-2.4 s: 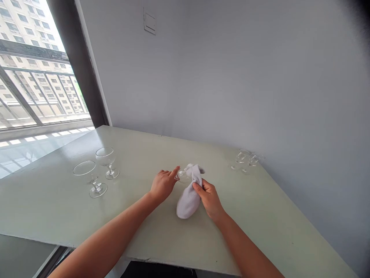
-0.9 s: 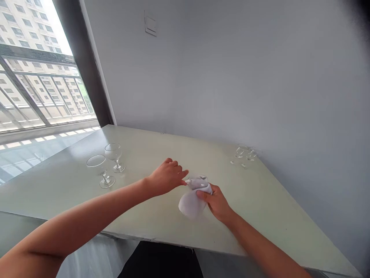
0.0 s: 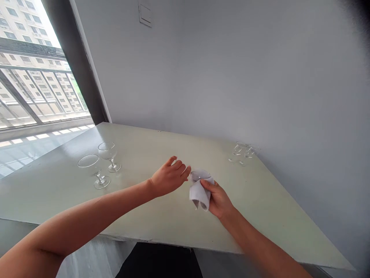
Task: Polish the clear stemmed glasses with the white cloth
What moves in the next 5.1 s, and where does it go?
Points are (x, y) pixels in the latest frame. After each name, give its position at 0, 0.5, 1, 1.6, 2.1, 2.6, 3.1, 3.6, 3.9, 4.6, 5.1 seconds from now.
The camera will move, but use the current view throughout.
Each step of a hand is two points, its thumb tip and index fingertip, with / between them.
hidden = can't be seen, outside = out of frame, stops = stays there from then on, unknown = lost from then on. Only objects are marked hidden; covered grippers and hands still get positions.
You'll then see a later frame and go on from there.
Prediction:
white cloth: (200, 191) (198, 194) (194, 197) (201, 190) (201, 186) (192, 170) (192, 167) (193, 172) (184, 179) (185, 171) (177, 198)
clear stemmed glass: (195, 177) (196, 179) (192, 181) (196, 175) (190, 184) (191, 177) (194, 157) (196, 158) (182, 161) (171, 153) (190, 152)
left hand: (186, 176)/(190, 170) (186, 179)/(188, 173) (182, 183)/(181, 182) (184, 181)/(186, 171) (184, 187)/(179, 192) (185, 183)/(183, 186) (188, 166)/(184, 169) (185, 172)/(185, 166) (189, 162)/(186, 159) (176, 152)/(173, 153) (198, 158)/(189, 147)
right hand: (201, 180)/(197, 176) (198, 187)/(197, 185) (195, 192)/(195, 191) (200, 180)/(198, 178) (207, 192)/(206, 198) (197, 173)/(191, 178) (197, 164)/(195, 168) (197, 164)/(191, 169) (191, 168)/(186, 172) (188, 170)/(186, 167) (192, 166)/(191, 162)

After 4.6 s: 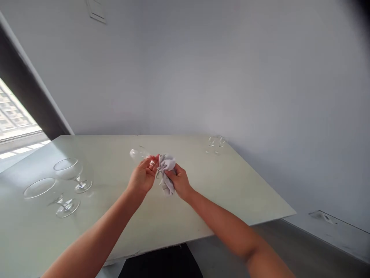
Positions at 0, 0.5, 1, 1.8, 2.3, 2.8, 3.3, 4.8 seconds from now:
white cloth: (166, 172) (161, 201) (161, 201) (161, 201) (161, 201) (161, 201) (164, 202) (172, 177)
clear stemmed glass: (145, 158) (165, 153) (199, 143) stops
clear stemmed glass: (72, 174) (72, 174) (72, 174) (72, 174) (72, 174) (73, 174) (93, 165) (160, 175)
left hand: (151, 156)/(149, 156) (174, 157)/(164, 148) (162, 172)/(157, 160) (160, 177)/(158, 167) (123, 170)/(112, 168) (93, 172)/(68, 178) (101, 168)/(99, 165) (157, 182)/(162, 176)
right hand: (167, 170)/(165, 168) (170, 166)/(169, 162) (195, 153)/(194, 155) (198, 151)/(199, 151) (193, 160)/(195, 160) (158, 180)/(164, 182) (155, 186)/(155, 189) (168, 184)/(170, 187)

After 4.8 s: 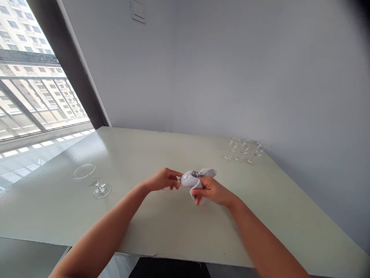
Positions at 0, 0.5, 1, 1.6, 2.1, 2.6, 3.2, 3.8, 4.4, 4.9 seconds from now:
white cloth: (197, 183) (193, 182) (191, 183) (193, 187) (195, 186) (188, 182) (205, 163) (194, 164) (188, 174) (181, 189)
clear stemmed glass: (185, 180) (186, 176) (186, 174) (188, 176) (189, 180) (186, 174) (182, 175) (187, 167) (176, 159) (173, 166)
left hand: (180, 185)/(185, 179) (181, 180)/(180, 183) (182, 178)/(182, 178) (184, 180)/(179, 187) (186, 183)/(184, 189) (180, 176)/(181, 175) (180, 181)/(172, 186) (184, 174)/(184, 173) (177, 165)/(182, 165) (182, 173)/(183, 170)
right hand: (194, 191)/(194, 195) (194, 190)/(192, 189) (193, 186)/(191, 187) (196, 185)/(193, 185) (198, 190)/(196, 189) (190, 187)/(189, 189) (202, 180)/(196, 171) (206, 162)/(198, 164) (192, 171)/(185, 170) (182, 175)/(179, 180)

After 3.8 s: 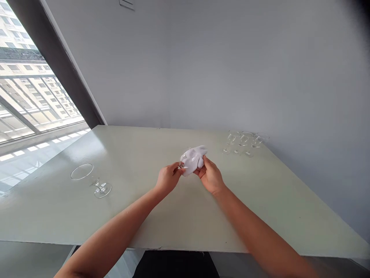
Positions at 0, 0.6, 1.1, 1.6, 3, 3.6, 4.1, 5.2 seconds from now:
white cloth: (193, 159) (188, 169) (182, 184) (181, 170) (186, 189) (186, 189) (186, 189) (188, 166)
clear stemmed glass: (186, 162) (176, 155) (174, 162) (166, 157) (191, 147) (217, 141) stops
left hand: (184, 170)/(184, 169) (176, 161)/(182, 161) (182, 169)/(183, 165) (175, 163)/(174, 164) (185, 168)/(179, 157) (185, 172)/(181, 163) (180, 169)/(179, 161) (101, 184)/(101, 180)
right hand: (206, 157)/(197, 159) (192, 166)/(185, 166) (182, 171)/(179, 176) (183, 182)/(174, 176) (192, 158)/(191, 157) (214, 147)/(213, 148) (196, 171)/(194, 165) (186, 174)/(184, 168)

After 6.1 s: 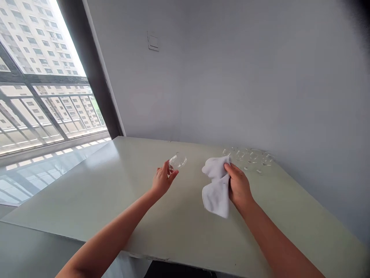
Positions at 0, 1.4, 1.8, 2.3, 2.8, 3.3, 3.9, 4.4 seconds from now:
white cloth: (217, 185) (197, 193) (200, 194) (202, 199) (203, 197) (201, 193) (225, 172) (204, 196)
clear stemmed glass: (176, 163) (198, 182) (199, 182) (195, 192) (200, 187) (201, 182) (193, 178) (197, 196)
left hand: (176, 171)/(173, 164) (194, 186)/(195, 181) (193, 184)/(195, 182) (192, 193)/(183, 195) (193, 188)/(187, 189) (195, 183)/(193, 180) (189, 182)/(186, 189) (194, 202)/(190, 204)
right hand: (223, 165)/(220, 168) (208, 184)/(202, 189) (205, 191)/(202, 194) (201, 206)/(201, 211) (205, 195)/(201, 199) (205, 192)/(203, 197) (229, 175)/(228, 180) (205, 194)/(198, 190)

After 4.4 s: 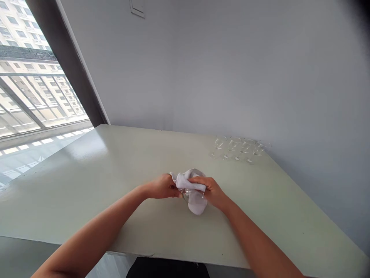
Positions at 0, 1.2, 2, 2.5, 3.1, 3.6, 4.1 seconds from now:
white cloth: (193, 189) (189, 189) (206, 163) (201, 169) (193, 180) (185, 176) (184, 180)
clear stemmed glass: (185, 189) (182, 185) (178, 174) (193, 167) (191, 163) (176, 160) (161, 142)
left hand: (181, 196)/(178, 197) (180, 189)/(174, 192) (176, 179)/(175, 185) (187, 175)/(189, 172) (200, 170)/(195, 163) (187, 166)/(184, 166) (174, 151)/(167, 146)
right hand: (193, 188)/(186, 183) (193, 194)/(190, 198) (206, 182)/(203, 180) (208, 166)/(203, 167) (198, 173)/(193, 174) (193, 187)/(186, 183) (188, 187)/(185, 177)

